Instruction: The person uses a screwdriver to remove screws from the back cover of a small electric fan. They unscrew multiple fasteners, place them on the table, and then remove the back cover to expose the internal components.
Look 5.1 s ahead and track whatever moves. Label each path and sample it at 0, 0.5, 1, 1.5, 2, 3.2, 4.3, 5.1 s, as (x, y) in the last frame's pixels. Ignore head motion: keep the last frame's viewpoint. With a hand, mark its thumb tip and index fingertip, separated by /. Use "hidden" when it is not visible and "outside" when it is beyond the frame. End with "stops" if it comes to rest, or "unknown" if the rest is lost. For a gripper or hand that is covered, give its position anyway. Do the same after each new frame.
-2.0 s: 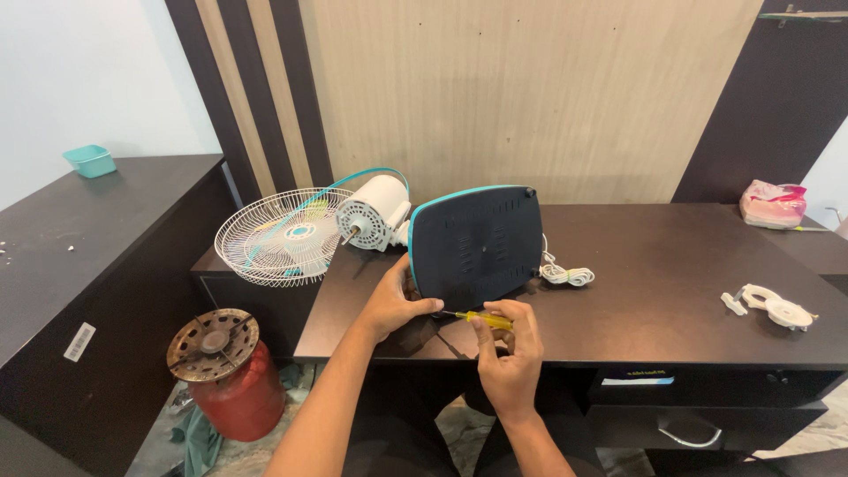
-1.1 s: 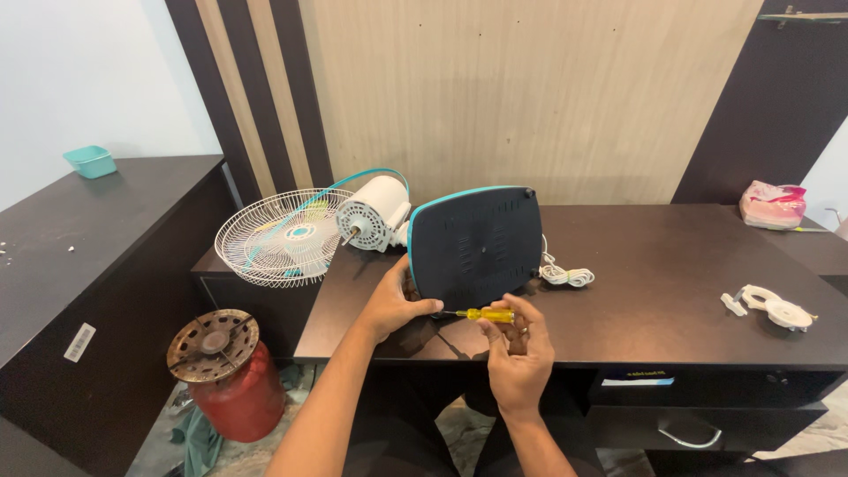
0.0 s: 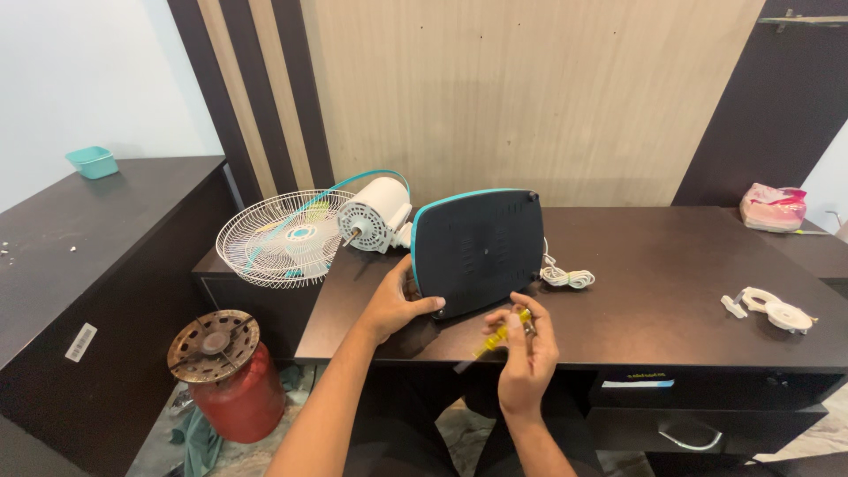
yellow-handled screwdriver: (497, 338) (466, 326) (465, 328) (467, 328) (465, 327) (470, 318) (471, 332) (476, 332)
left hand: (441, 306)/(435, 256) (436, 279)/(435, 256) (435, 281)/(435, 260) (430, 277)/(432, 261) (433, 278)/(435, 262) stops
right hand: (512, 320)/(508, 302) (438, 313)/(454, 305) (440, 317)/(443, 312) (441, 320)/(445, 305) (436, 314)/(447, 310) (442, 320)/(437, 310) (444, 323)/(446, 305) (455, 319)/(450, 310)

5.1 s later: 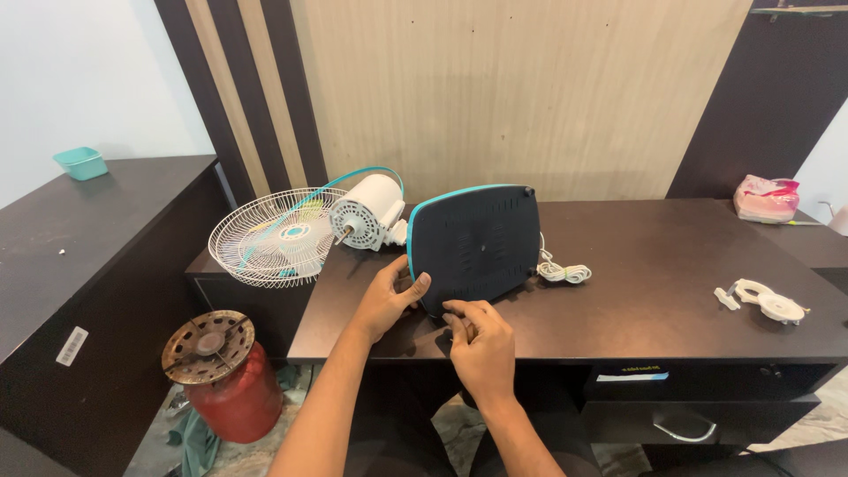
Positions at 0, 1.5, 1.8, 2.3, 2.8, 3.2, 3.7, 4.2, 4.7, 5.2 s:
left hand: (432, 276)/(432, 268) (449, 317)/(449, 308) (451, 319)/(449, 310) (448, 312)/(444, 312) (448, 309)/(444, 306) (446, 308)/(443, 307) (444, 312)/(447, 306) (454, 326)/(449, 309) (452, 316)/(448, 309) (454, 324)/(453, 311)
right hand: (449, 316)/(444, 307) (458, 312)/(455, 297) (461, 312)/(455, 297) (461, 314)/(452, 300) (458, 319)/(450, 300) (452, 317)/(446, 308) (447, 319)/(448, 316) (454, 315)/(452, 315) (456, 312)/(456, 314) (463, 310)/(462, 314)

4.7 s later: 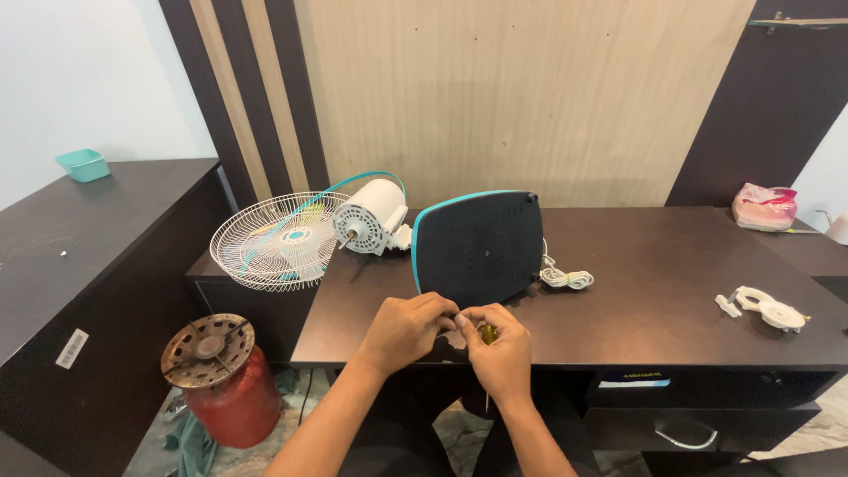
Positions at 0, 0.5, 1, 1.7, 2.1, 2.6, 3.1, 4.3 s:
yellow-handled screwdriver: (488, 338) (486, 336) (575, 364) hidden hidden (757, 311) (560, 311) (545, 322)
table fan with black and teal base: (464, 248) (464, 248) (464, 248) (452, 252) (455, 253) (449, 251) (434, 258) (425, 257)
black rubber foot with screw: (454, 318) (460, 317) (552, 336) hidden hidden hidden outside outside
left hand: (454, 321)/(450, 314) (456, 329)/(455, 316) (454, 315)/(431, 297) (398, 274)/(396, 255) (412, 276)/(410, 260) (431, 307)/(422, 274) (401, 279)/(399, 260) (419, 291)/(395, 264)
right hand: (458, 317)/(457, 319) (464, 315)/(464, 319) (556, 336)/(558, 334) (825, 333)/(835, 331) (837, 322)/outside (738, 292)/(767, 273) (555, 291)/(561, 293) (539, 313)/(536, 315)

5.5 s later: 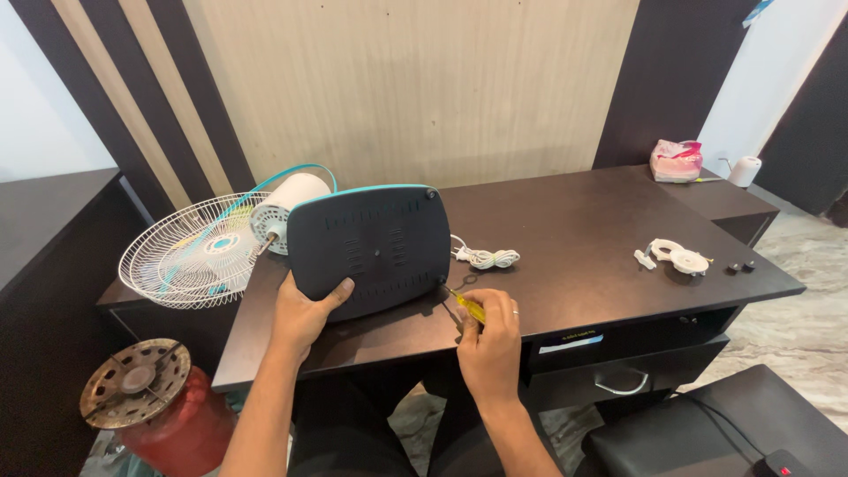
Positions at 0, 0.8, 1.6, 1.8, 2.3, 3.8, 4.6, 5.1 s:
right hand: (463, 310)/(467, 298) (467, 302)/(476, 302) (461, 294)/(468, 287) (459, 296)/(468, 284) (459, 293)/(473, 276) (469, 303)/(483, 296) (473, 303)/(490, 300) (470, 306)/(484, 310)

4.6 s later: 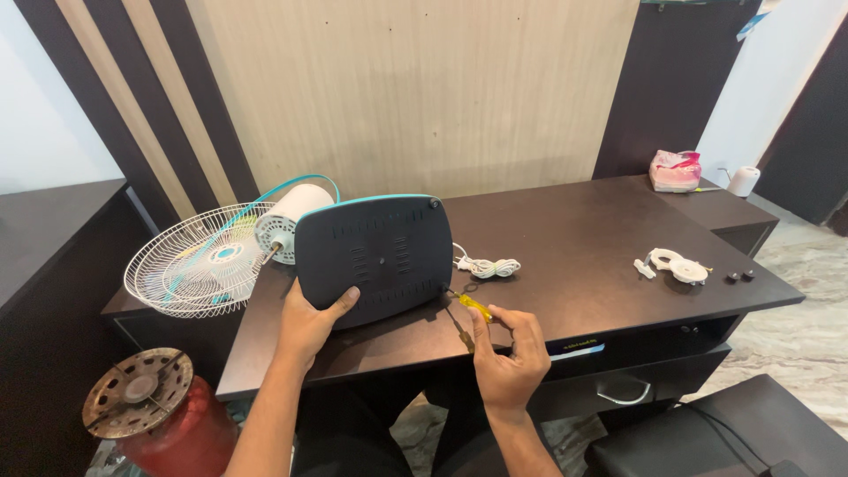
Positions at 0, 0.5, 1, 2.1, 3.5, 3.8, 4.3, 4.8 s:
left hand: (358, 292)/(336, 270) (358, 292)/(337, 269) (358, 292)/(337, 269) (356, 291)/(337, 271) (389, 298)/(380, 290) (441, 305)/(445, 271) (437, 302)/(438, 279) (438, 300)/(437, 285)
right hand: (475, 311)/(491, 308) (471, 314)/(485, 318) (461, 319)/(478, 327) (466, 318)/(474, 301) (480, 313)/(491, 298) (479, 315)/(493, 297) (467, 317)/(478, 306) (464, 318)/(474, 315)

